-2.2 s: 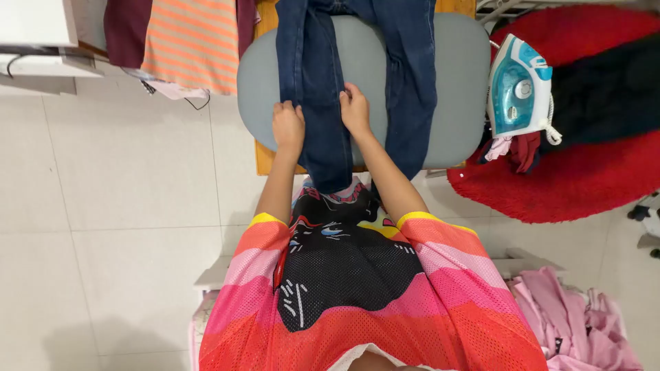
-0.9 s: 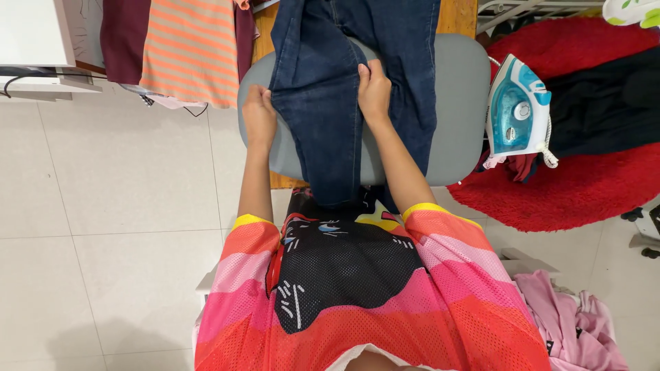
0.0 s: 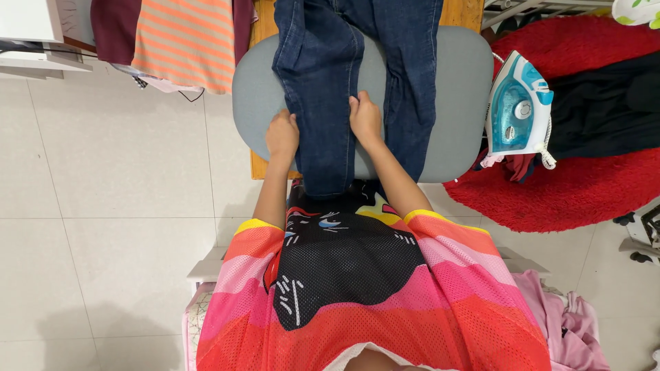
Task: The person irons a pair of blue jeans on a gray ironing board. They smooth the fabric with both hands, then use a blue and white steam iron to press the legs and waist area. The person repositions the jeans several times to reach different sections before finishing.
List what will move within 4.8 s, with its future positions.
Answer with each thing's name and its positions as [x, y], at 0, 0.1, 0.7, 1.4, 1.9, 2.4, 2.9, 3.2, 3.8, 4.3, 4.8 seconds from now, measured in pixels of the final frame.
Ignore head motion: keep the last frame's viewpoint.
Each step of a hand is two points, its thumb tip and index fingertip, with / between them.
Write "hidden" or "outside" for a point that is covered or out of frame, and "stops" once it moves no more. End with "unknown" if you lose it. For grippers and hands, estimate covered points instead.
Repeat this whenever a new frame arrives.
left hand: [293, 113]/[288, 114] [283, 106]/[281, 109] [287, 93]/[284, 99] [303, 118]/[294, 121] [307, 128]/[300, 127] [290, 103]/[283, 87] [289, 38]/[274, 35] [269, 8]/[266, 13] [277, 44]/[262, 36] [275, 50]/[264, 36] [310, 114]/[301, 90]
right hand: [352, 97]/[357, 101] [357, 86]/[362, 90] [346, 94]/[355, 95] [337, 105]/[347, 85] [310, 126]/[315, 99] [305, 154]/[298, 128] [363, 34]/[366, 34] [351, 17]/[354, 26] [312, 71]/[323, 36] [305, 82]/[321, 47] [314, 124]/[329, 90]

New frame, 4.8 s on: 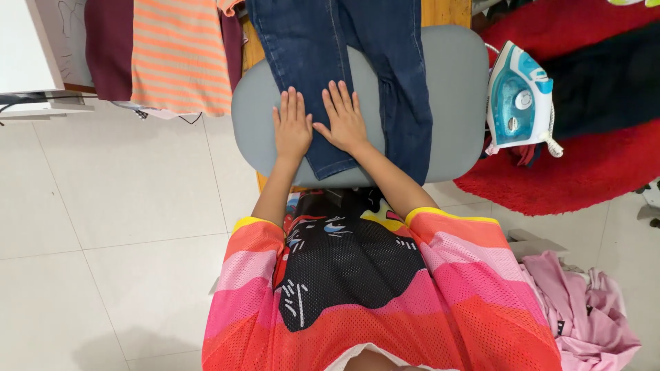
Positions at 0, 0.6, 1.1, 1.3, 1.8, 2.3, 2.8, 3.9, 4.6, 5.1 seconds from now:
dark blue jeans: [332, 49] [331, 60] [387, 31] [395, 29] [399, 35] [382, 27] [385, 25] [380, 29] [376, 41] [373, 44]
left hand: [309, 116]/[298, 94] [320, 140]/[314, 125] [406, 126]/[395, 106] [410, 113]/[392, 101] [411, 51]/[397, 46] [417, 105]/[414, 109] [393, 78]/[397, 76] [389, 106]/[382, 107] [412, 149]/[409, 149] [409, 151]/[403, 148]
right hand: [314, 125]/[325, 89] [354, 135]/[355, 126] [428, 113]/[432, 113] [438, 107]/[440, 110] [442, 40]/[458, 36] [457, 87]/[440, 92] [439, 64]/[446, 65] [438, 98]/[447, 92] [436, 135]/[442, 123] [439, 127]/[447, 119]

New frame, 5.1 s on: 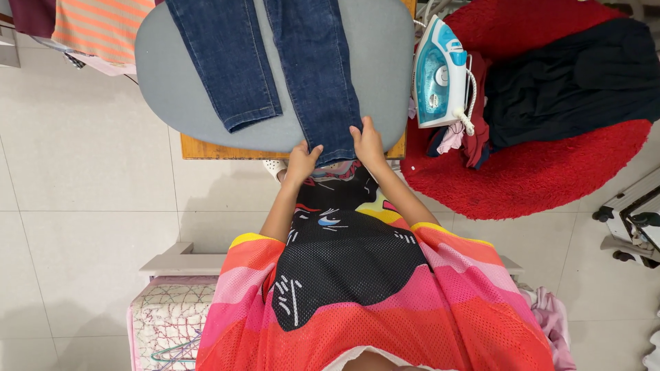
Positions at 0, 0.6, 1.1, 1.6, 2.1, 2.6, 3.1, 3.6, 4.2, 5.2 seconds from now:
dark blue jeans: [291, 31] [295, 37] [295, 34] [299, 29] [304, 6] outside outside outside outside [305, 17]
left hand: [321, 146]/[318, 143] [309, 126]/[293, 109] [336, 140]/[328, 117] [331, 124]/[320, 99] [321, 92]/[319, 75] [298, 19]/[287, 18] outside [353, 31]/[351, 0] [349, 63]/[352, 26] [352, 150]/[340, 107]
right hand: [352, 127]/[361, 121] [351, 116]/[364, 104] [351, 115]/[355, 97] [345, 117]/[346, 96] [348, 77]/[351, 65] [355, 16]/[364, 32] outside outside [369, 22]/[375, 10] [349, 115]/[355, 90]

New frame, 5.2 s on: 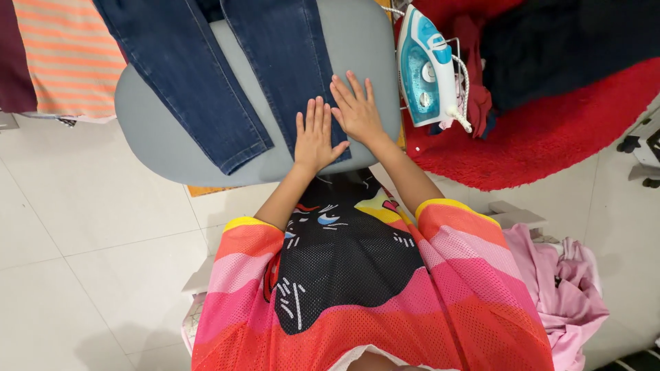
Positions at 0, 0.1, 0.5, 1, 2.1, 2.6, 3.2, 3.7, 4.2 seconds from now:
dark blue jeans: [260, 36] [260, 36] [260, 36] [260, 36] [202, 37] [197, 39] [186, 39] [195, 43] [186, 47]
left hand: [348, 143]/[324, 105] [348, 143]/[326, 105] [353, 142]/[333, 111] [257, 129]/[249, 124] [246, 131]/[226, 104] [246, 135]/[228, 109] [244, 125]/[205, 104] [235, 138]/[225, 114] [219, 92]/[225, 89]
right hand: [334, 110]/[333, 85] [335, 114]/[334, 89] [341, 115]/[338, 91] [316, 108]/[314, 97] [261, 119]/[261, 102] [270, 113]/[262, 100] [256, 97]/[244, 84] [273, 110]/[262, 99] [273, 129]/[264, 117]

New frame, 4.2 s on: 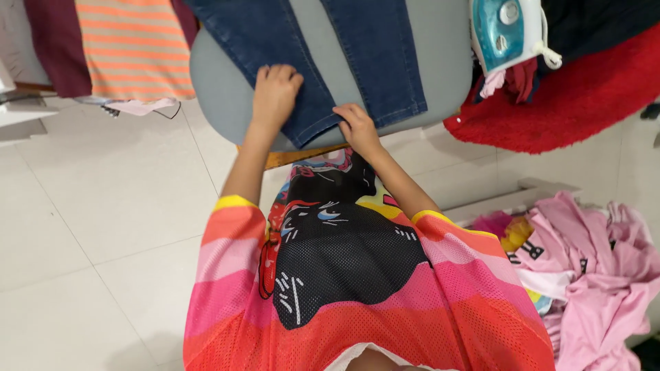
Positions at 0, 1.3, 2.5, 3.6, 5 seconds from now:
dark blue jeans: [287, 39] [257, 26] [274, 33] [297, 44] [308, 38]
left hand: [293, 85]/[298, 81] [292, 75]/[294, 71] [324, 78]/[315, 53] [235, 37]/[243, 46] [213, 51]/[219, 58]
right hand: [342, 121]/[335, 109] [311, 119]/[324, 108] [327, 120]/[328, 103] [294, 28]/[305, 21] outside

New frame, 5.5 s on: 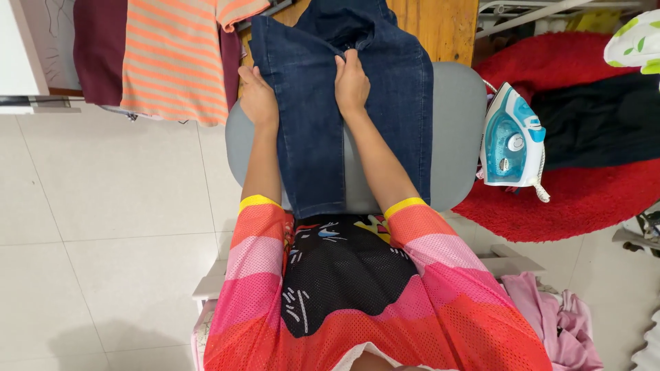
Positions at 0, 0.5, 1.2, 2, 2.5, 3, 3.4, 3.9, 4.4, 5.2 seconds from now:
dark blue jeans: [338, 95] [338, 96] [338, 93] [349, 89] [349, 89] [349, 89] [349, 89] [353, 83] [351, 87] [350, 89]
left hand: [257, 67]/[250, 73] [260, 64]/[249, 61] [311, 105]/[302, 82] [303, 117]/[296, 93] [314, 161]/[312, 140] [324, 156]/[319, 137] [379, 130]/[379, 113] [385, 131]/[377, 105] [389, 132]/[381, 108] [370, 140]/[361, 120]
right hand: [338, 57]/[346, 58] [335, 68]/[348, 62] [317, 104]/[334, 75] [309, 183]/[304, 153] [324, 191]/[319, 165] [343, 170]/[345, 154] [412, 133]/[415, 125] [375, 75]/[363, 71] [362, 75]/[362, 69] [354, 92]/[361, 66]

